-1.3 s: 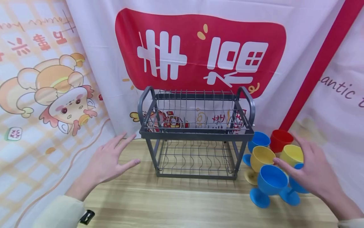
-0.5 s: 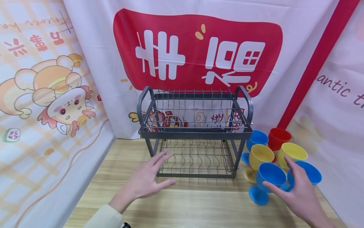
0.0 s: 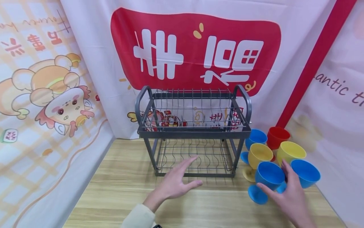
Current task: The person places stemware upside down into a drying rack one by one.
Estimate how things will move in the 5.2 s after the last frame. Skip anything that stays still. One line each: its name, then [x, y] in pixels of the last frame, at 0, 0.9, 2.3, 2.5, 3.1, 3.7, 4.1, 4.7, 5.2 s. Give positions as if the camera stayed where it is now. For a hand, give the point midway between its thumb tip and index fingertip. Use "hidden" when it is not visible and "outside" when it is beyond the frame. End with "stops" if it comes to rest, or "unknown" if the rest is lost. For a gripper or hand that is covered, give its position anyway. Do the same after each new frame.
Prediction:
blue plastic goblet: [267, 180] [261, 179] [218, 178] [213, 179] [209, 180] [209, 176] [212, 172] [218, 176] [222, 179]
left hand: [198, 167] [221, 172] [202, 173] [198, 175] [195, 178] [195, 174] [196, 173] [201, 176] [204, 180]
right hand: [268, 170] [258, 176] [211, 180] [204, 181] [199, 182] [207, 179] [220, 177] stops

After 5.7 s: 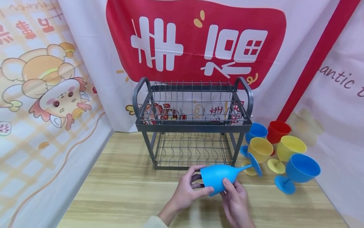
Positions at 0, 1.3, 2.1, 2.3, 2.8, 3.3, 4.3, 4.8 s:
blue plastic goblet: [224, 177] [256, 164] [280, 144] [288, 131] [278, 92] [232, 76] [220, 91] [221, 90]
left hand: [207, 176] [153, 146] [137, 107] stops
right hand: [222, 173] [255, 159] [277, 142] [282, 130] [275, 91] [228, 74] [218, 89] [219, 89]

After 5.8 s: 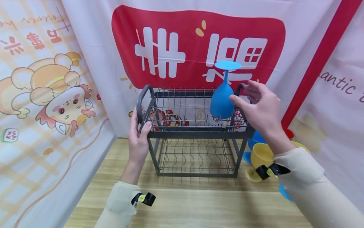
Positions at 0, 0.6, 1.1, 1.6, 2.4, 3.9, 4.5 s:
blue plastic goblet: [290, 187] [290, 187] [290, 187] [290, 187] [298, 176] [289, 170] [271, 169]
right hand: [237, 88] [274, 101] [300, 124] [318, 154] [308, 171] [293, 169] [271, 169]

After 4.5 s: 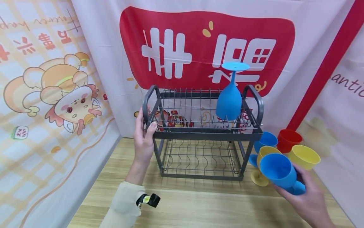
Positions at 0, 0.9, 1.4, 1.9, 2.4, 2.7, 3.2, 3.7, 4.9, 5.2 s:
blue plastic goblet: [282, 174] [251, 175] [228, 178] [225, 178] [224, 179] [224, 176] [225, 171] [230, 172] [241, 171] [257, 169]
left hand: [146, 114] [153, 145] [191, 168] [208, 174] [209, 175] [208, 173] [208, 170] [212, 170] [203, 166] [180, 161]
right hand: [278, 173] [245, 176] [221, 180] [215, 181] [214, 181] [219, 178] [230, 175] [232, 169] [238, 168] [254, 166]

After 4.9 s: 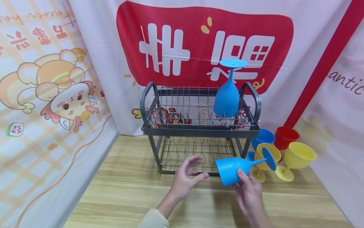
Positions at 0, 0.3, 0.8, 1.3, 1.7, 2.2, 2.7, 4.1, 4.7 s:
blue plastic goblet: [238, 168] [254, 166] [288, 153] [288, 125] [288, 97] [241, 83] [205, 83] [201, 96] [202, 96]
left hand: [201, 164] [178, 159] [137, 136] [145, 115] stops
right hand: [236, 165] [251, 164] [285, 148] unknown

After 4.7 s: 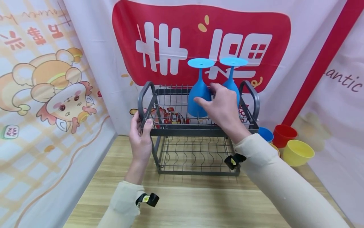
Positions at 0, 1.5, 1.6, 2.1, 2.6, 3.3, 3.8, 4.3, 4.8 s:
golden yellow plastic goblet: [274, 151] [274, 151] [274, 151] [274, 151] [257, 161] [256, 164] [253, 164] [235, 166] [220, 169]
left hand: [145, 114] [144, 114] [144, 114] [145, 114] [144, 114] [144, 114] [142, 120] [157, 148] [192, 161]
right hand: [199, 91] [274, 130] [273, 135] [268, 147] [261, 155] [260, 159] [256, 163] [237, 168] [219, 169]

